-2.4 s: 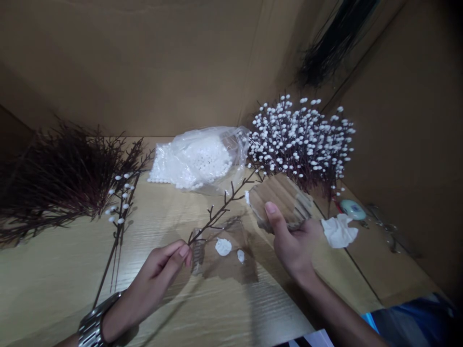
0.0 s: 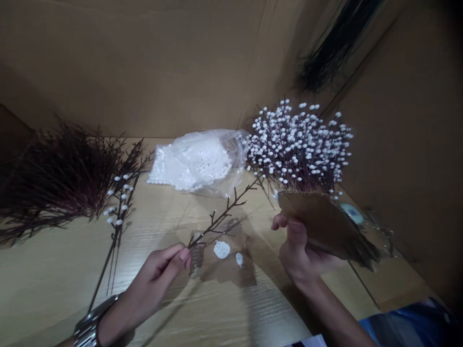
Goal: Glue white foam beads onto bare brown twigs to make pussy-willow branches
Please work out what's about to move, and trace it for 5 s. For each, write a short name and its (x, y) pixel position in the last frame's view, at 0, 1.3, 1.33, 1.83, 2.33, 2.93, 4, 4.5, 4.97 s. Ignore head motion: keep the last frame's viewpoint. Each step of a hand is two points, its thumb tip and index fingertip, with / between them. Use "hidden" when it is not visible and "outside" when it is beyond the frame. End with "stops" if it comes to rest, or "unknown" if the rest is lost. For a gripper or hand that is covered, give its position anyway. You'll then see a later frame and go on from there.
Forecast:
bare brown twig: (220, 217) (220, 219) (220, 219) (219, 219) (224, 228) stops
cardboard glue applicator: hidden (295, 207) (296, 207) (310, 210) (306, 207) (292, 209) hidden (297, 206) (297, 206)

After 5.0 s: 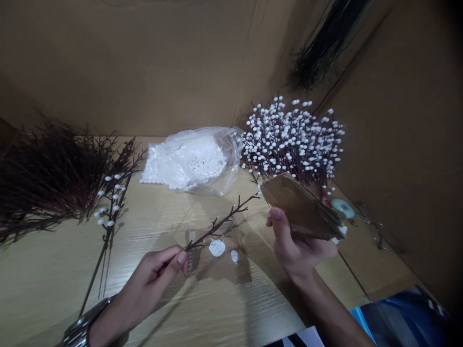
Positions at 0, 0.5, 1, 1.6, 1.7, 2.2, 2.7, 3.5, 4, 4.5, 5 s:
bare brown twig: (218, 226) (218, 225) (211, 211) (213, 214) (213, 214) (201, 204) (191, 198) (181, 198) (185, 202) stops
cardboard glue applicator: (290, 203) (290, 203) (286, 229) (254, 248) (254, 249) (253, 255) stops
left hand: (185, 254)/(181, 278) (185, 254)/(181, 278) (180, 249)/(180, 273) (184, 252)/(181, 274) (184, 251)/(181, 273) (175, 246)/(185, 254) (170, 244)/(176, 258) (168, 238)/(164, 256) (170, 239)/(178, 252) (177, 242)/(175, 259) (179, 244)/(182, 257)

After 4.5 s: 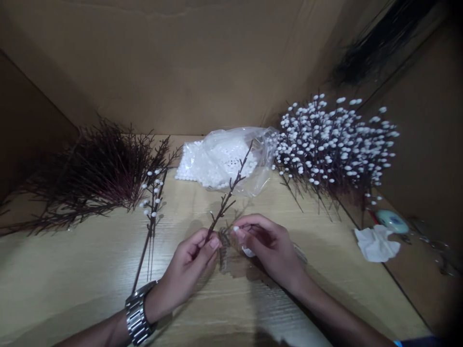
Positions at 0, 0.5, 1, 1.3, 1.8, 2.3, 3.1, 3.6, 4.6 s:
white foam bead: (237, 229) (237, 228) (237, 230) (240, 231) (229, 234) (221, 235) (221, 240) (220, 241) (223, 237)
left hand: (218, 238)/(215, 254) (219, 240)/(221, 253) (221, 242)/(222, 252) (213, 236)/(222, 245) (212, 234)/(215, 248) (216, 236)/(217, 252) (218, 239)/(220, 254) (219, 241)/(216, 263) (219, 240)/(221, 260)
right hand: (236, 231)/(234, 229) (237, 231)/(235, 229) (238, 234)/(236, 230) (241, 234)/(239, 230) (233, 237)/(229, 233) (225, 240)/(223, 235) (230, 246)/(220, 239) (229, 247)/(219, 240) (236, 251)/(228, 240)

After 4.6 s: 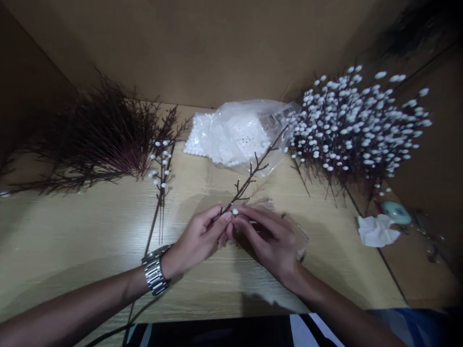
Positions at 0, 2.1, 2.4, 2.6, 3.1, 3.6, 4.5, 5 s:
white foam bead: (235, 211) (236, 214) (236, 213) (232, 215) (227, 208) (223, 201) stops
left hand: (231, 213)/(230, 231) (229, 211)/(230, 228) (229, 210)/(230, 228) (215, 202)/(228, 228) unknown

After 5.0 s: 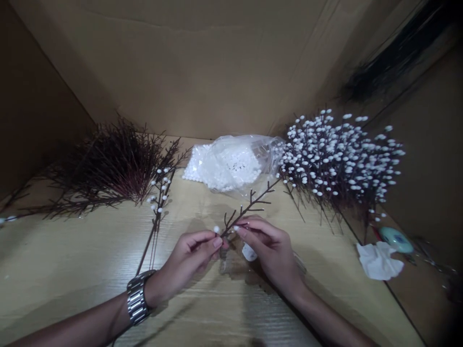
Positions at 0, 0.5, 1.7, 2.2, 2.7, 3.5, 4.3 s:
bare brown twig: (242, 213) (242, 211) (242, 216) (245, 223) (244, 223) (246, 223) (247, 236)
white foam bead: (216, 229) (216, 229) (216, 232) (217, 235) (217, 235) (218, 235) (218, 244)
white foam bead: (236, 228) (233, 229) (235, 232) (235, 236) (236, 237) (234, 238) hidden
left hand: (223, 239)/(227, 251) (222, 238)/(225, 250) (224, 243)/(223, 255) (226, 247)/(227, 259) (226, 246)/(228, 258) (226, 246)/(229, 259) (214, 232)/(225, 269)
right hand: (239, 230)/(236, 228) (236, 229)/(231, 231) (237, 235)/(235, 231) (237, 238)/(236, 236) (237, 239)/(237, 238) (235, 242)/(235, 240) (227, 166)/(232, 167)

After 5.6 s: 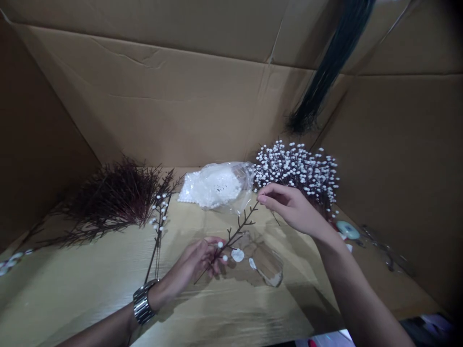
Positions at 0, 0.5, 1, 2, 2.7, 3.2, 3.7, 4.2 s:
bare brown twig: (234, 235) (223, 232) (221, 226) (213, 227) (215, 229) (215, 228) (219, 229) (222, 233)
white foam bead: (220, 245) (208, 252) (205, 243) (202, 244) (203, 245) (204, 245) (205, 249) (209, 255)
white foam bead: (225, 257) (216, 266) (211, 257) (207, 256) (208, 257) (208, 257) (211, 261) hidden
white foam bead: hidden hidden (241, 211) (219, 241) (218, 243) (217, 243) (221, 246) (223, 248)
left hand: (208, 237)/(226, 242) (223, 251)/(219, 256) (218, 243)/(216, 251) (215, 243)/(214, 249) (215, 244)/(215, 250) (215, 243)/(214, 251) (217, 247)/(215, 256) (222, 261)/(218, 259)
right hand: (260, 198)/(260, 203) (236, 193)/(235, 198) (244, 211)/(241, 198) (222, 245)/(217, 240) (223, 247)/(215, 242) (223, 247)/(214, 241) (237, 202)/(236, 206) (231, 196)/(238, 206)

